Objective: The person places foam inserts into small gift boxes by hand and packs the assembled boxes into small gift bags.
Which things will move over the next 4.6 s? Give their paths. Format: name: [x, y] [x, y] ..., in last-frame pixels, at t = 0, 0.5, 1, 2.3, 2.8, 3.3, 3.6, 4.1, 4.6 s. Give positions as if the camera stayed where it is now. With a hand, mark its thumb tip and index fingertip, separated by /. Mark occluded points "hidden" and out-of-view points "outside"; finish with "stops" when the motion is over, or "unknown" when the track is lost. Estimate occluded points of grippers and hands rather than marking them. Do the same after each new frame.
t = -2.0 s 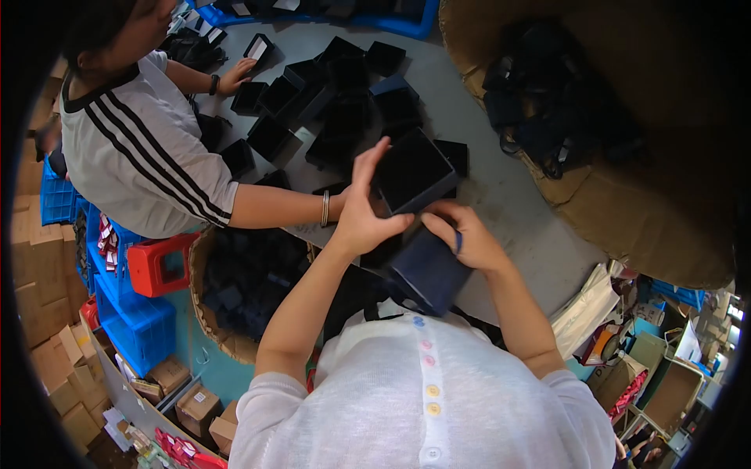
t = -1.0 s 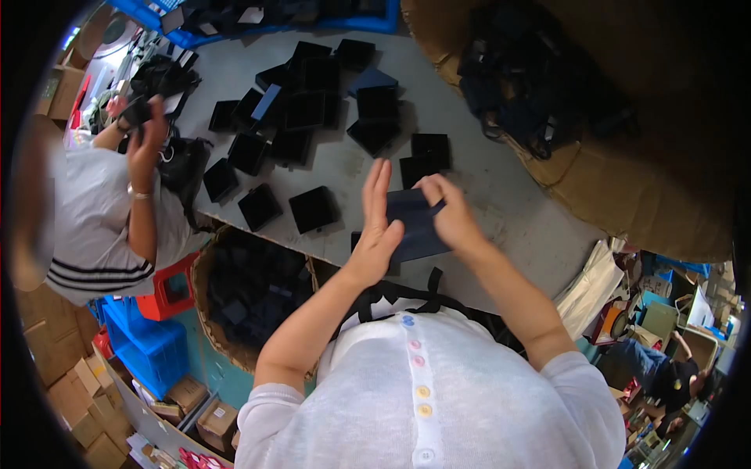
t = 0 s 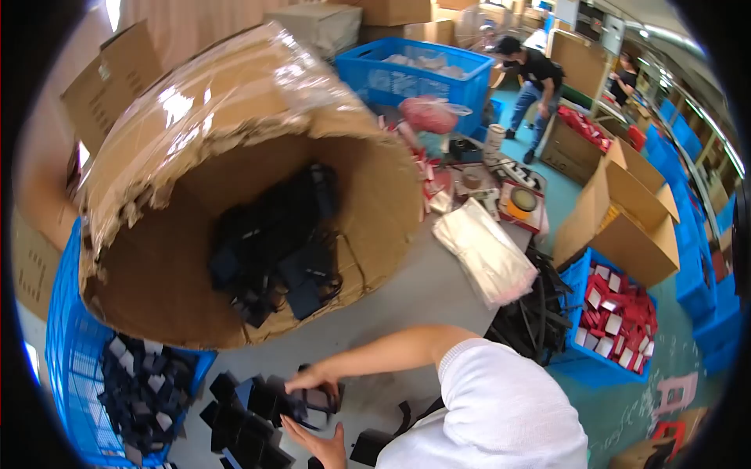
navy gift bag with ribbon handles: [312, 406] [333, 402] [327, 417] [324, 418] [325, 424] [328, 457] [324, 456] [325, 451] [328, 457]
navy gift box with black foam: outside outside outside [314, 463] [323, 452] hidden hidden hidden hidden
left hand: [341, 428]/[292, 418] [366, 410]/[309, 393] [353, 424]/[296, 419] outside/[292, 461] [342, 463]/[297, 448] [312, 458]/[292, 448] outside/[298, 467] [324, 466]/outside outside
right hand: [288, 391]/[295, 389] [330, 394]/[314, 384] [308, 378]/[309, 388] [305, 403]/[305, 404] [307, 414]/[307, 412] [324, 448]/[311, 436] [325, 451]/[302, 440] stops

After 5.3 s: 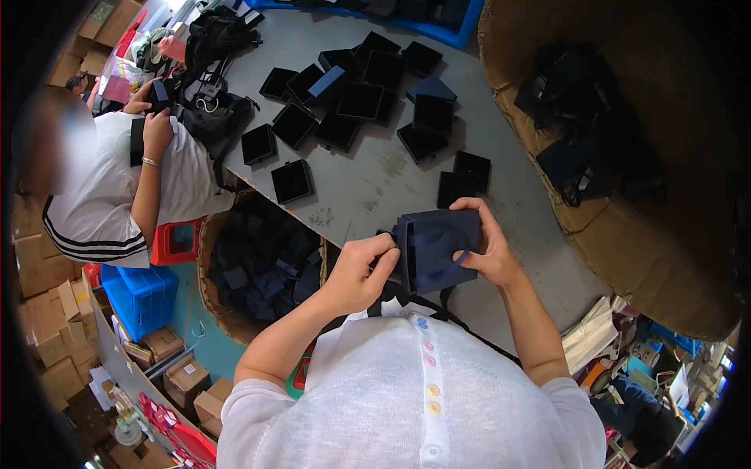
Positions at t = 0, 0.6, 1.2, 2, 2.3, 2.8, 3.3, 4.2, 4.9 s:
navy gift bag with ribbon handles: [442, 249] [462, 238] [486, 264] [461, 294] [466, 279] [436, 292] [436, 283] [442, 196] [395, 136]
navy gift box with black foam: [405, 252] [398, 243] [366, 243] [395, 265] [400, 264] [401, 223] [398, 225] [300, 123] [200, 71]
black foam insert: hidden [401, 243] [369, 242] [405, 260] [407, 260] [421, 221] [416, 218] [458, 187] [458, 187]
left hand: [399, 255]/[390, 260] [388, 229]/[384, 186] [353, 214]/[345, 211] [391, 229]/[374, 233] [387, 235]/[388, 222] [400, 237]/[390, 198] [395, 229]/[374, 190] [275, 110]/[291, 109] [193, 81]/[197, 82]
right hand: [457, 260]/[457, 205] [472, 250]/[476, 195] [510, 266]/[482, 203] [488, 294]/[433, 241] [492, 275]/[441, 227] [439, 290]/[429, 216] [443, 267]/[425, 211] [458, 170]/[447, 160] [405, 113]/[406, 120]

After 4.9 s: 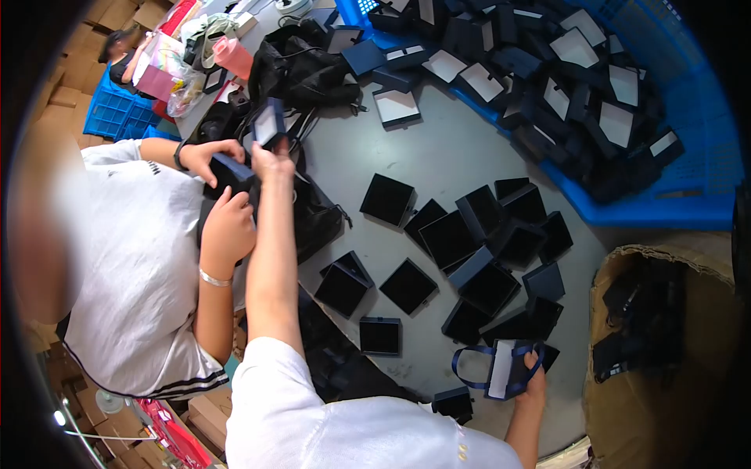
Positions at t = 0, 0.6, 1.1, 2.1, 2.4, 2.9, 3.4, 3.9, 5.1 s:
navy gift bag with ribbon handles: [509, 368] [521, 372] [529, 367] [498, 463] outside [533, 449] [534, 450] [511, 451] [472, 445]
navy gift box with black foam: [269, 123] [404, 106] [431, 109] [490, 464] outside outside outside outside [431, 400]
black foam insert: [508, 327] [508, 327] [508, 327] [480, 358] [470, 369] [436, 437] [444, 458] [432, 457] [431, 400]
left hand: [257, 139]/[263, 136] [428, 126]/[407, 117] [438, 146]/[406, 93] [482, 463]/[500, 450] outside/[475, 459] outside outside outside [471, 451]/[470, 426]
right hand: [529, 355]/[523, 342] [539, 361]/[536, 343] [552, 352]/[529, 344] [509, 460]/[506, 435] outside [553, 444]/[537, 442] [556, 445]/[538, 440] [536, 440]/[520, 437] [490, 439]/[492, 428]

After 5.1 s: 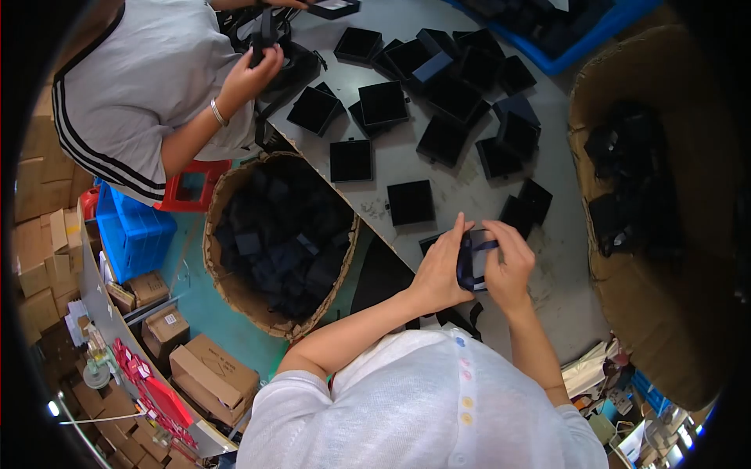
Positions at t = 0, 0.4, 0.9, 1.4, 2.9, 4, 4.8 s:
navy gift bag with ribbon handles: [474, 260] [481, 253] [516, 239] [506, 262] hidden hidden hidden
navy gift box with black foam: [411, 202] [411, 202] [452, 211] [487, 261] hidden hidden hidden
black foam insert: [411, 202] [411, 202] [450, 211] [486, 261] hidden hidden hidden
navy gift box with black foam: [432, 246] [432, 246] [432, 246] [432, 246] [432, 246] [448, 221] hidden
navy gift bag with ribbon handles: hidden hidden hidden hidden [533, 282] [530, 267] [507, 283]
left hand: [475, 290]/[464, 212] [478, 284]/[461, 199] [442, 241]/[446, 178] [483, 287]/[503, 224] [532, 297]/[541, 248] [450, 248]/[441, 199] [513, 266]/[522, 238]
right hand: [496, 245]/[495, 219] [513, 219]/[492, 213] [539, 219]/[533, 215] [519, 238]/[515, 233] [559, 266]/[562, 251] [561, 253]/[547, 249] [519, 259]/[516, 250]

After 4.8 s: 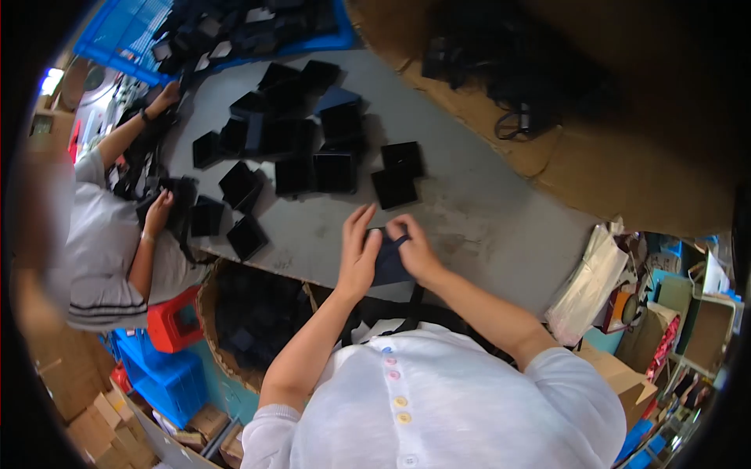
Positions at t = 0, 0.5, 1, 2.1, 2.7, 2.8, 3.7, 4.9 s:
navy gift bag with ribbon handles: hidden [515, 94] [406, 216] [436, 207] [431, 212] [430, 214] [422, 224] [376, 278]
navy gift box with black foam: [336, 171] [336, 171] [336, 171] [336, 171] [332, 231] [332, 230] [326, 220] [332, 231]
left hand: [374, 240]/[367, 211] [274, 312]/[259, 293] [427, 253]/[396, 178] [327, 245]/[334, 209] [356, 242]/[324, 216] [354, 243]/[332, 217] [350, 233]/[318, 204] [329, 225]/[327, 215]
right hand: [391, 228]/[390, 221] [524, 109]/[541, 84] [414, 204]/[406, 185] [451, 173]/[437, 187] [447, 176]/[441, 184] [446, 178]/[440, 185] [432, 186]/[430, 189] [353, 263]/[353, 228]

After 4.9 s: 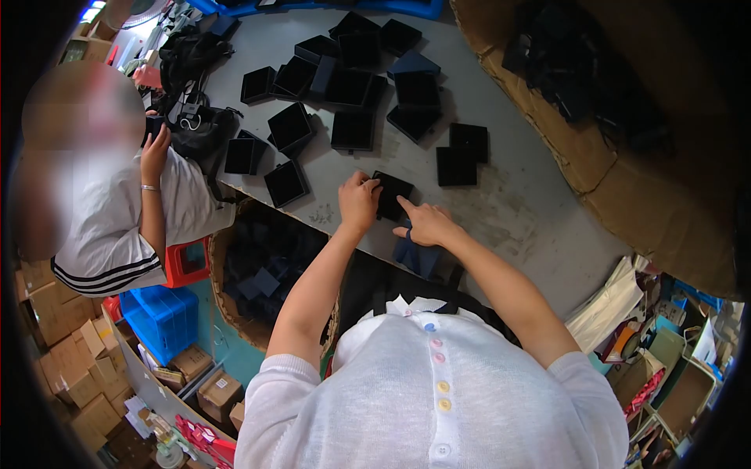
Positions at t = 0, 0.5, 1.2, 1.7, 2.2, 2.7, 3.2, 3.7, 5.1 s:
navy gift bag with ribbon handles: [420, 253] [417, 245] [420, 254] [419, 252] [418, 252] [424, 248] [425, 253] [428, 259] [476, 255]
left hand: [382, 189]/[382, 177] [380, 183]/[374, 180] [381, 187]/[378, 179] [373, 181]/[368, 175] [372, 181]/[365, 179] [392, 211]/[383, 189] [394, 210]/[391, 179] [381, 215]/[372, 184] [371, 211]/[403, 175]
right hand: [400, 232]/[406, 197] [402, 225]/[408, 184] [401, 229]/[406, 187] [401, 230]/[405, 188] [401, 232]/[406, 190] [404, 228]/[401, 177] [407, 232]/[401, 183] [411, 239]/[411, 188] [473, 223]/[480, 212]

